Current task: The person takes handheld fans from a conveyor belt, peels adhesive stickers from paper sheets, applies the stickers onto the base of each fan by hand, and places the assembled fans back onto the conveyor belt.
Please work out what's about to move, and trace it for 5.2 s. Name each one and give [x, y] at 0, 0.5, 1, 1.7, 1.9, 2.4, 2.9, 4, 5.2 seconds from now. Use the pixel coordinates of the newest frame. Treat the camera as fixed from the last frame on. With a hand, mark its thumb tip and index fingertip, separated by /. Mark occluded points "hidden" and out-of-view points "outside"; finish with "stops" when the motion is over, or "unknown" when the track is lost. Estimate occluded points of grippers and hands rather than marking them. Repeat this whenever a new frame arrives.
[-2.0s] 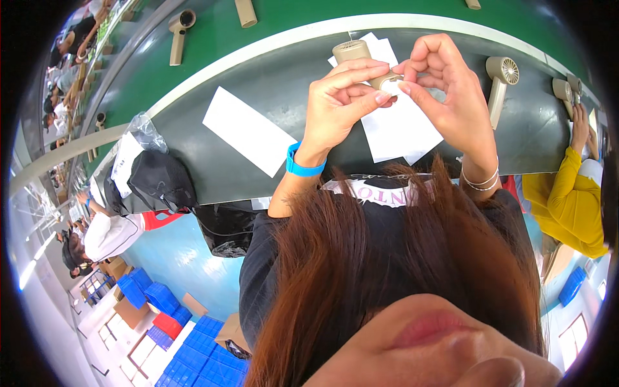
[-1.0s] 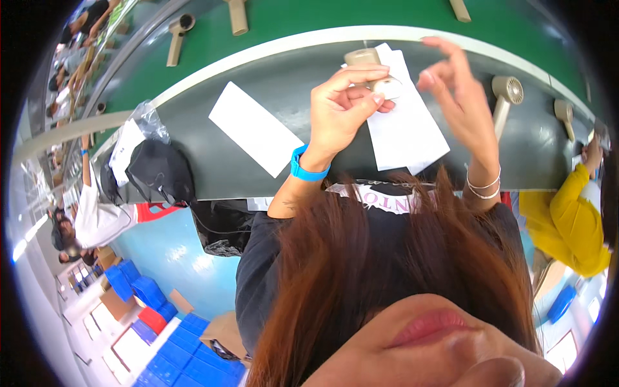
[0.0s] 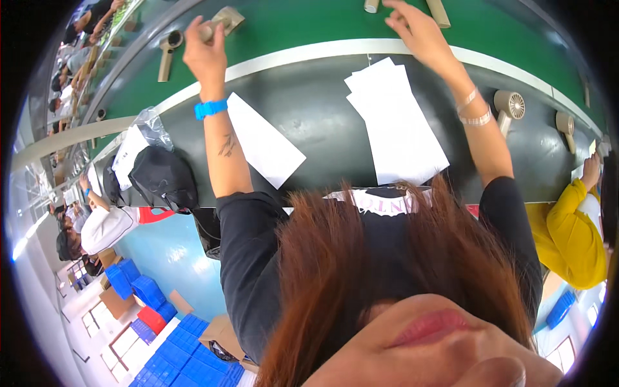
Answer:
beige handheld fan: [221, 24] [336, 76] [326, 78] [360, 101] [364, 105] [365, 104] hidden [370, 111] outside
beige handheld fan: [438, 12] [438, 12] [438, 12] [438, 12] [438, 12] [438, 12] [438, 12] [438, 12] outside
round white sticker: hidden hidden hidden [394, 115] [387, 117] [388, 116] [388, 116] [393, 118] outside
left hand: [223, 27]/[206, 21] [359, 64]/[330, 43] [370, 60]/[340, 40] [381, 126]/[379, 89] [385, 132]/[385, 94] [383, 127]/[385, 93] unknown
right hand: [387, 22]/[385, 10] [373, 98]/[377, 91] [382, 96]/[384, 91] [409, 114]/[424, 83] [403, 115]/[419, 89] [400, 115]/[417, 90] [402, 113]/[420, 93] [404, 116]/[419, 88] outside

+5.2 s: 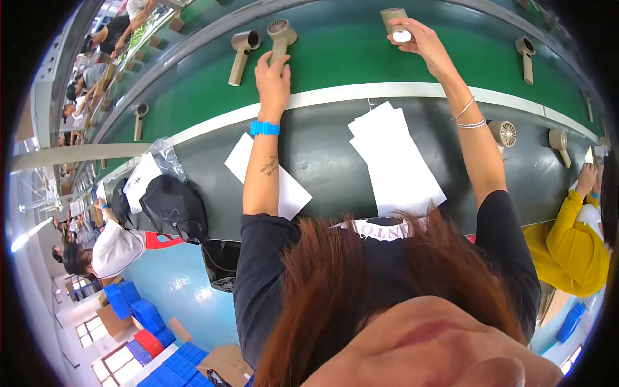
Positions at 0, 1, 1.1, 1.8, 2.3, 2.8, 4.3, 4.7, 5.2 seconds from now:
beige handheld fan: [397, 24] hidden hidden [298, 109] stops
beige handheld fan: [280, 41] [341, 144] [352, 133] [383, 136] [381, 140] [394, 161] [396, 165] stops
round white sticker: hidden hidden hidden hidden [410, 157] [412, 183] [407, 186] [408, 187] [414, 191]
left hand: [288, 65]/[285, 56] [341, 127]/[321, 112] [351, 118]/[330, 100] [392, 130]/[377, 113] [398, 141]/[381, 120] [402, 182]/[403, 157] [404, 194]/[407, 165] [406, 196]/[410, 166] [411, 194]/[417, 174]
right hand: [405, 22]/[391, 24] [414, 126]/[413, 115] [413, 137]/[413, 131] [408, 144]/[410, 138] [421, 156]/[421, 153] [424, 186]/[441, 158] [418, 191]/[434, 168] [420, 190]/[436, 168] [427, 192]/[440, 167]

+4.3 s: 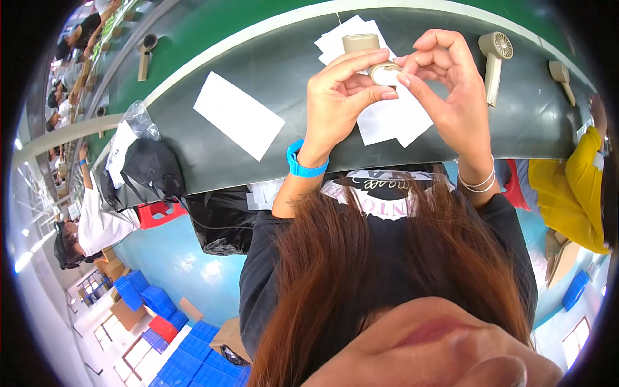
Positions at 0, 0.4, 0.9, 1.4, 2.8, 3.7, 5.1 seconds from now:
beige handheld fan: [369, 55] [370, 55] [372, 55] [370, 55] hidden outside outside
beige handheld fan: hidden hidden hidden hidden outside [341, 49] [334, 68]
left hand: [388, 91]/[383, 54] [390, 93]/[386, 55] [394, 86]/[396, 62] [371, 73]/[379, 61] [341, 42]/[316, 21] [348, 38]/[360, 37] [353, 78]/[338, 40]
right hand: [401, 76]/[414, 45] [404, 76]/[417, 45] [413, 78]/[421, 43] [408, 65]/[408, 39] [364, 0]/outside [385, 47]/[387, 43] [419, 67]/[424, 49]

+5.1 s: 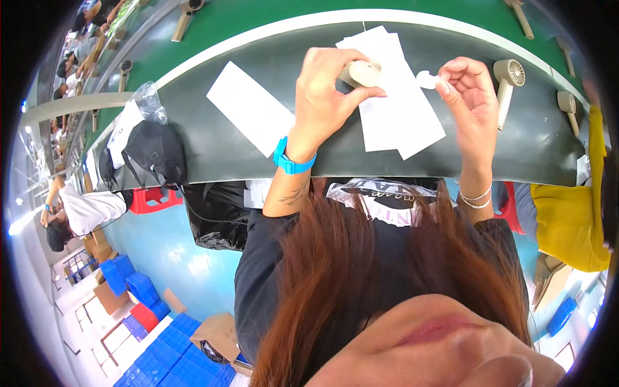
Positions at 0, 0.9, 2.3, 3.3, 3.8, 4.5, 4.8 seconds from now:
beige handheld fan: [360, 74] [365, 85] [366, 83] [357, 52] outside outside outside
round white sticker: [427, 80] [385, 102] [386, 104] [359, 85] hidden hidden hidden
left hand: [373, 86]/[365, 48] [379, 116]/[380, 81] [381, 113]/[384, 84] [371, 87]/[363, 65] outside [385, 78]/[376, 41] [389, 77]/[379, 40]
right hand: [439, 83]/[446, 67] [404, 101]/[416, 80] [401, 104]/[414, 83] [408, 79]/[427, 53] [406, 67]/[413, 55] [400, 46]/[401, 41] [402, 46]/[404, 40]

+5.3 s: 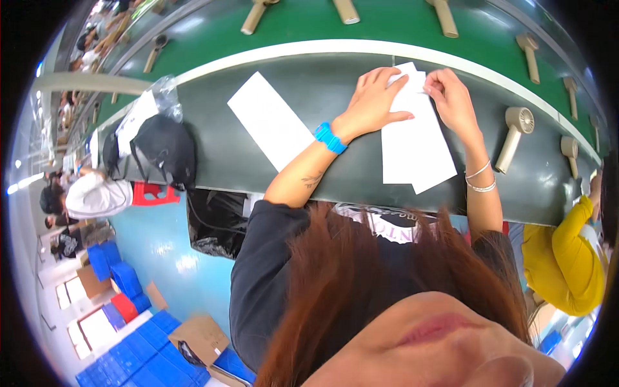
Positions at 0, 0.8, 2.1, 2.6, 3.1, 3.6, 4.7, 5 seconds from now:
beige handheld fan: [443, 16] [436, 56] [412, 134] [417, 137] [421, 137] stops
round white sticker: [420, 85] [463, 9] [434, 167] [430, 165] [432, 163] [434, 163] stops
left hand: [410, 118]/[407, 79] [416, 101]/[403, 68] [412, 150]/[419, 129] [421, 171]/[427, 137] [422, 167]/[431, 137] [421, 164]/[429, 135] [424, 164]/[430, 138] [427, 166]/[433, 140]
right hand: [431, 81]/[432, 79] [457, 45]/[475, 21] [445, 164]/[456, 149] [441, 162]/[461, 144] unknown

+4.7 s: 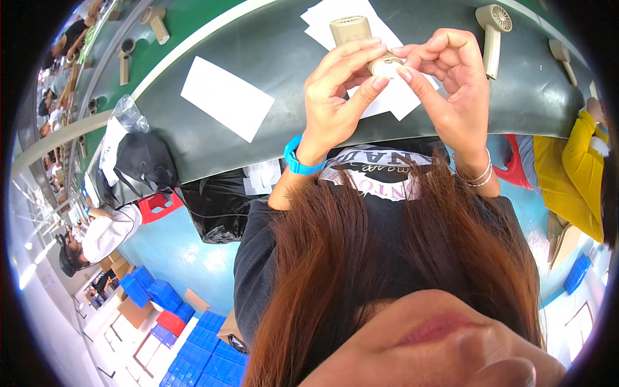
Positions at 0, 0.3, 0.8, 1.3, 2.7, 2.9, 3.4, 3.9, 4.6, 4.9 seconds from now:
beige handheld fan: [362, 44] [362, 44] [354, 35] [330, 39] outside stops
beige handheld fan: outside outside outside outside outside outside outside outside [298, 48] [291, 45]
round white sticker: [387, 69] [389, 71] [370, 58] [341, 74] outside stops
left hand: [385, 80]/[381, 49] [389, 81]/[385, 50] [371, 67]/[370, 42] [351, 67]/[347, 58] [340, 43]/[344, 36] [341, 30]/[341, 21] outside outside [313, 3]/[320, 6] outside
right hand: [402, 71]/[425, 45] [403, 70]/[423, 39] [414, 42]/[428, 7] [357, 74]/[335, 43] unknown

